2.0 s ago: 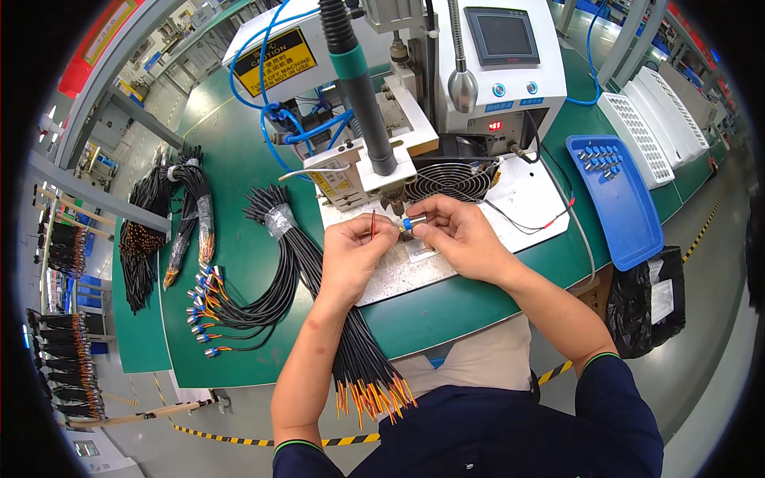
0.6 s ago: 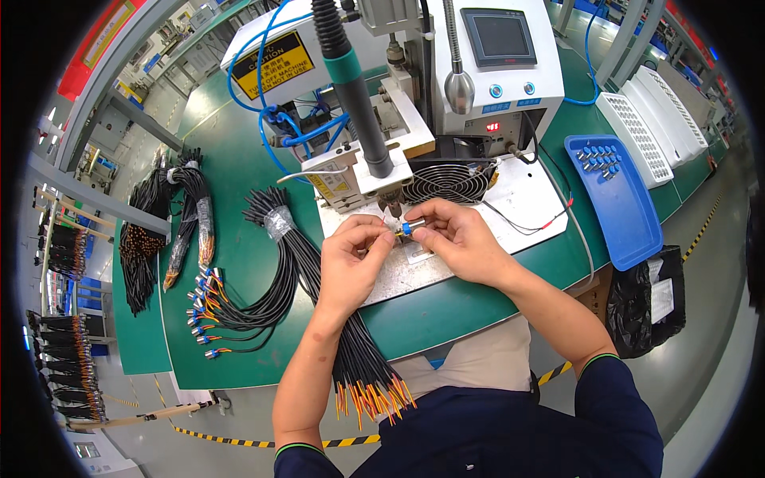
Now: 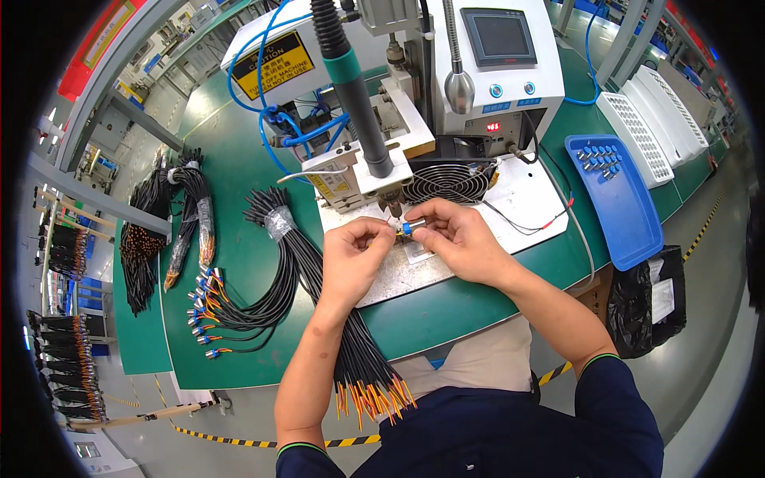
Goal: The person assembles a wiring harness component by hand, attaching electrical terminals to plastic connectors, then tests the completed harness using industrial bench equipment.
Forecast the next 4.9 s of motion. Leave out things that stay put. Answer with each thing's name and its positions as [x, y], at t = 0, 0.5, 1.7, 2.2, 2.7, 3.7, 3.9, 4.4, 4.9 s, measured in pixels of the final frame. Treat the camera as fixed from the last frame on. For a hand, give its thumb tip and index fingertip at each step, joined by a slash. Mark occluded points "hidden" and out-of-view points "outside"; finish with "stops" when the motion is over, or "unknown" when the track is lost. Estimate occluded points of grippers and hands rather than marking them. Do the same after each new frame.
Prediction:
left hand: [390, 233]/[392, 234] [389, 233]/[390, 235] [389, 232]/[391, 235] [389, 235]/[391, 235] [380, 223]/[384, 221] [393, 234]/[395, 235] stops

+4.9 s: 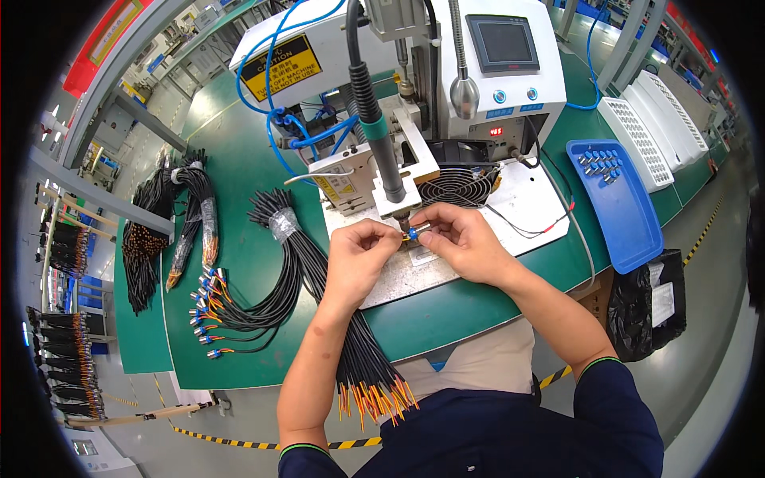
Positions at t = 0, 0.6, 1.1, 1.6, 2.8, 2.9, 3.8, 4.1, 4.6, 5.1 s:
blue and silver connector: hidden hidden [415, 233] hidden [408, 296] [409, 294] [408, 306] [405, 309] [404, 315] [401, 317]
black cable with red and yellow leads: [374, 244] [374, 244] [373, 243] [374, 243] [372, 308] [373, 306] [378, 315] [380, 317] [385, 325] [382, 325]
left hand: [395, 236]/[398, 238] [396, 236]/[398, 237] [395, 236]/[398, 238] [396, 235]/[398, 238] [397, 304]/[397, 304] [400, 300]/[400, 305] [403, 322]/[395, 303] [403, 319]/[400, 302] [399, 328]/[395, 311] [399, 329]/[395, 311]

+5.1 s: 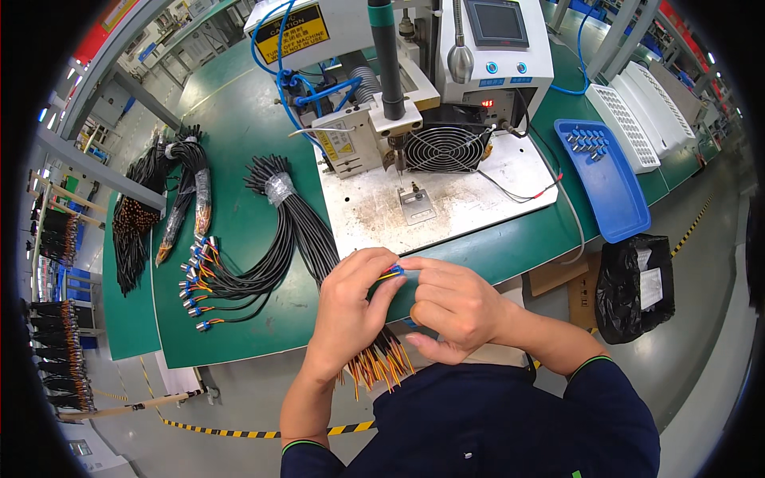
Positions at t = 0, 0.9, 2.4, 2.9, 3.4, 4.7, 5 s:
blue and silver connector: [397, 271] [388, 271] [214, 316] stops
black cable with red and yellow leads: [378, 281] [366, 285] [269, 290] stops
blue and silver connector: hidden hidden hidden hidden hidden [485, 213] [452, 233]
black cable with red and yellow leads: hidden hidden [328, 322] [319, 322] [350, 291] [372, 228] [370, 229]
left hand: [395, 283]/[391, 264] [383, 285]/[379, 264] [322, 343]/[312, 349] [310, 347]/[313, 339] [355, 296]/[361, 283] [369, 219]/[376, 227] [367, 215]/[374, 223]
right hand: [412, 334]/[433, 322] [414, 331]/[438, 319] [434, 301]/[452, 295] unknown

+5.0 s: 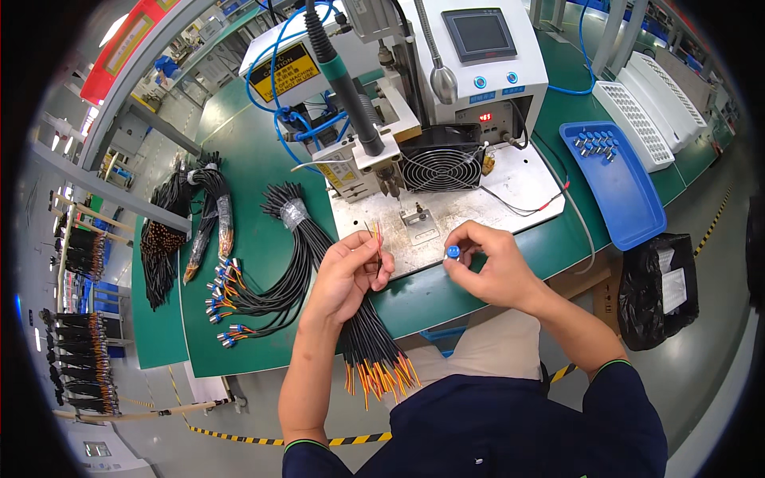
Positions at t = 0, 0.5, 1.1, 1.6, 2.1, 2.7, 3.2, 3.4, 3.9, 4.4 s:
black cable with red and yellow leads: [375, 251] [369, 253] [373, 250] [373, 251] [369, 251] [370, 248] [365, 247] [361, 245] [352, 248] [349, 244]
left hand: [370, 238]/[378, 245] [379, 251]/[376, 248] [375, 244]/[377, 240] [366, 245]/[379, 247] [357, 237]/[366, 244] [362, 243]/[367, 248] [357, 240]/[364, 242] [354, 239]/[359, 241] [340, 232]/[341, 230] [345, 229]/[345, 223]

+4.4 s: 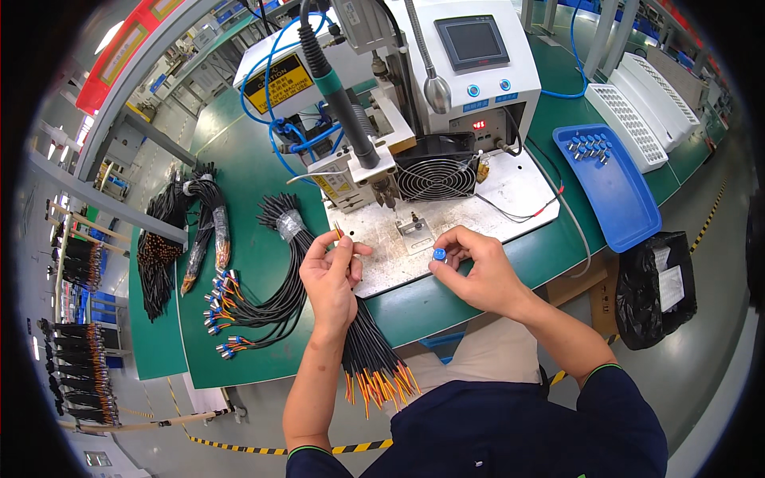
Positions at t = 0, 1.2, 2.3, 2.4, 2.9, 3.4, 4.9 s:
blue and silver connector: [440, 255] [440, 255] [424, 234] [426, 230] [418, 215] [411, 217] [407, 219]
black cable with red and yellow leads: [347, 255] [348, 256] [361, 241] [363, 241] [367, 239] stops
left hand: [342, 240]/[342, 234] [342, 248]/[336, 249] [379, 233]/[381, 233] [380, 233]/[383, 234] [382, 231]/[384, 234] [386, 231]/[389, 230] [391, 230]/[393, 229]
right hand: [431, 268]/[434, 252] [431, 269]/[435, 253] [423, 246]/[421, 234] [426, 235]/[419, 225] [421, 217]/[411, 218] [412, 226]/[406, 212] [413, 226]/[406, 212]

